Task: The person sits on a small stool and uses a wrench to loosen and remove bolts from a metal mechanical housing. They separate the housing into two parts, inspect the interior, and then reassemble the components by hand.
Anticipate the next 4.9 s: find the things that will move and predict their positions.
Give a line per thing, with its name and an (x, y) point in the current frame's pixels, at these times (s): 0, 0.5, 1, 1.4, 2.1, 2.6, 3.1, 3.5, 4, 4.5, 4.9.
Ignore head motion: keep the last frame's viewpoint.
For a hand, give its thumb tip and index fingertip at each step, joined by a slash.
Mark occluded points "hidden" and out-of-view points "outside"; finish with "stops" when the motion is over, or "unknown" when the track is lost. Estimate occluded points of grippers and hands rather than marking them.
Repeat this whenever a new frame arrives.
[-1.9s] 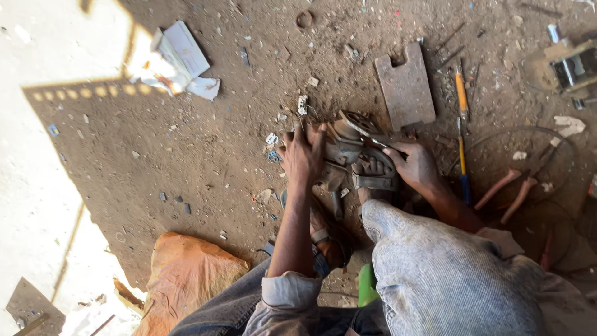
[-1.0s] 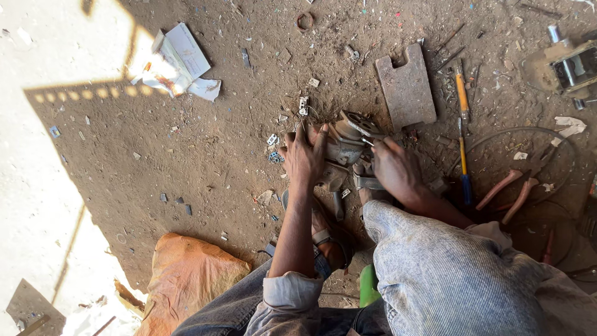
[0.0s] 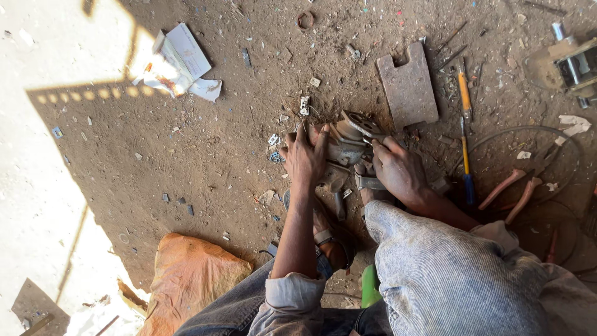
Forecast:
small steel wrench: (369, 142) (371, 145) (385, 144) (374, 146) (373, 146) (381, 147) (374, 146) (370, 145) (371, 146) (382, 151) (373, 147)
right hand: (377, 154)/(375, 143) (379, 155)/(378, 144) (393, 148)/(392, 144) (383, 156)/(385, 150) (385, 154)/(382, 145) (392, 153)/(392, 151) (382, 157)/(382, 146) (380, 159)/(378, 145) (384, 156)/(381, 148) (391, 160)/(389, 147) (381, 156)/(381, 148)

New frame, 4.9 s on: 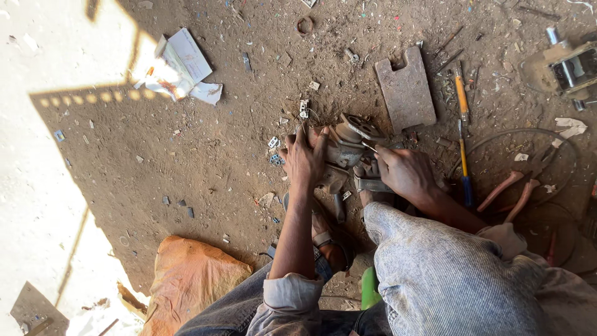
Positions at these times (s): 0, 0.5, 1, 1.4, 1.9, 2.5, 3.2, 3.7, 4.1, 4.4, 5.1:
small steel wrench: (371, 147) (367, 146) (370, 144) (385, 154) (372, 149) (368, 146) (376, 149) (370, 149) (368, 146) (377, 153) (385, 135)
right hand: (379, 157)/(379, 149) (380, 160)/(378, 150) (382, 146)/(373, 137) (397, 157)/(397, 156) (381, 160)/(382, 153) (384, 153)/(382, 151) (385, 159)/(385, 149) (379, 159)/(381, 151) (386, 158)/(381, 145) (387, 152)/(377, 142) (363, 145)/(365, 139)

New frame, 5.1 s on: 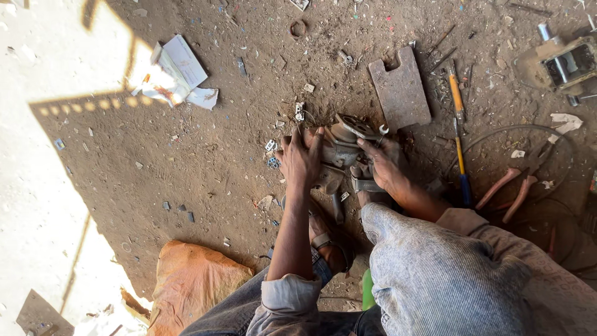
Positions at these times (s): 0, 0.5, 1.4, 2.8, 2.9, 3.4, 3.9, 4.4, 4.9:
small steel wrench: (382, 133) (383, 134) (375, 154) (372, 145) (368, 145) (365, 141) (366, 137) (367, 143) (371, 144)
right hand: (360, 143)/(362, 138) (362, 146)/(363, 142) (383, 164)/(380, 152) (381, 159)/(379, 145) (378, 156)/(376, 143) (371, 157)/(371, 151) (376, 151)/(373, 144) (378, 143)/(371, 131) (382, 156)/(379, 147)

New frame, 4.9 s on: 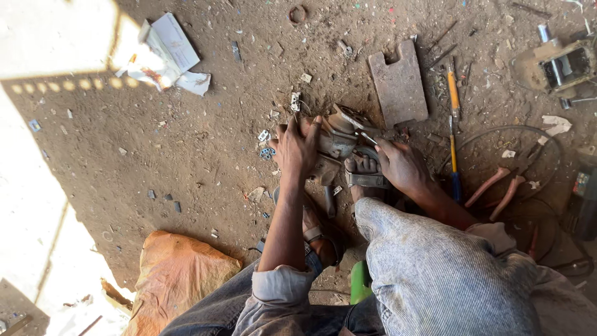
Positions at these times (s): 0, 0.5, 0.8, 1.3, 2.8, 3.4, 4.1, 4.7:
small steel wrench: (369, 139) (364, 138) (364, 141) (372, 140) (368, 143) (365, 141) (385, 135) (384, 129)
right hand: (380, 151)/(378, 142) (377, 148)/(373, 138) (379, 147)/(374, 142) (380, 150)/(379, 138) (379, 154)/(378, 143) (375, 151)/(373, 141) (363, 142)/(367, 144) (361, 142)/(363, 135)

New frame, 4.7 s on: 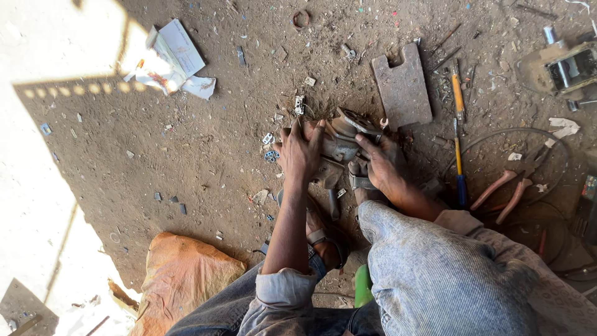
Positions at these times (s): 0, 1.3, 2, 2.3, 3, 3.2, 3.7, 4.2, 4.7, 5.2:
small steel wrench: (383, 128) (382, 129) (384, 130) (387, 145) (385, 141) (385, 140) (377, 155) (379, 153) (381, 135) (380, 129)
small reddish-grey engine body: (328, 143) (327, 144) (327, 145) (327, 141) (326, 153) (316, 161) (315, 166) (319, 154) (337, 147) (342, 145)
grey flanged metal housing: (354, 124) (354, 124) (354, 124) (354, 124) (352, 140) (342, 150) (352, 171) (352, 168) (370, 153) (367, 152)
left hand: (323, 126)/(299, 120) (322, 127)/(298, 122) (323, 128)/(298, 122) (323, 130)/(299, 119) (322, 138)/(297, 126) (310, 156)/(287, 142) (324, 187)/(282, 166) (319, 170)/(278, 148) (354, 176)/(335, 120) (350, 169)/(341, 112)
right hand: (361, 141)/(363, 135) (359, 142)/(362, 136) (368, 139)/(369, 140) (370, 144)/(381, 125) (366, 151)/(367, 141) (379, 143)/(371, 138) (366, 170)/(365, 156) (368, 163)/(370, 146) (377, 138)/(377, 134) (376, 130)/(379, 130)

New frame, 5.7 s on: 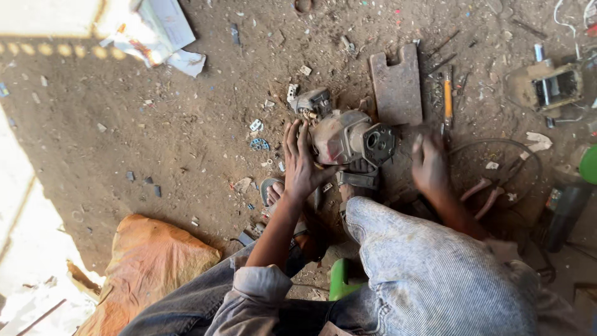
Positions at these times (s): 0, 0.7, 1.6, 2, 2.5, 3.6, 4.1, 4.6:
small steel wrench: (380, 131) (384, 144) (384, 144) (384, 144) (384, 144) (384, 144) hidden hidden
small reddish-grey engine body: (334, 136) (352, 83) (349, 93) (345, 93) (346, 97) (344, 103) (314, 126) (314, 126)
grey flanged metal housing: (375, 144) (375, 144) (375, 144) (375, 144) (375, 144) outside (461, 194) outside
heavy metal hammer: (404, 194) (404, 194) (370, 166) (362, 146) (428, 121) (417, 169) hidden hidden
left hand: (345, 165)/(306, 118) (348, 113)/(326, 61) (348, 127)/(331, 66) (345, 115)/(327, 72) (352, 134)/(326, 73) (357, 138)/(315, 82) (416, 185)/(396, 106) (353, 334)/(340, 215)
right hand: (418, 143)/(417, 141) (450, 204)/(463, 197) (402, 189)/(400, 165) (389, 169)/(387, 141) (442, 155)/(452, 121) outside (555, 195)/(497, 99) outside/(534, 246)

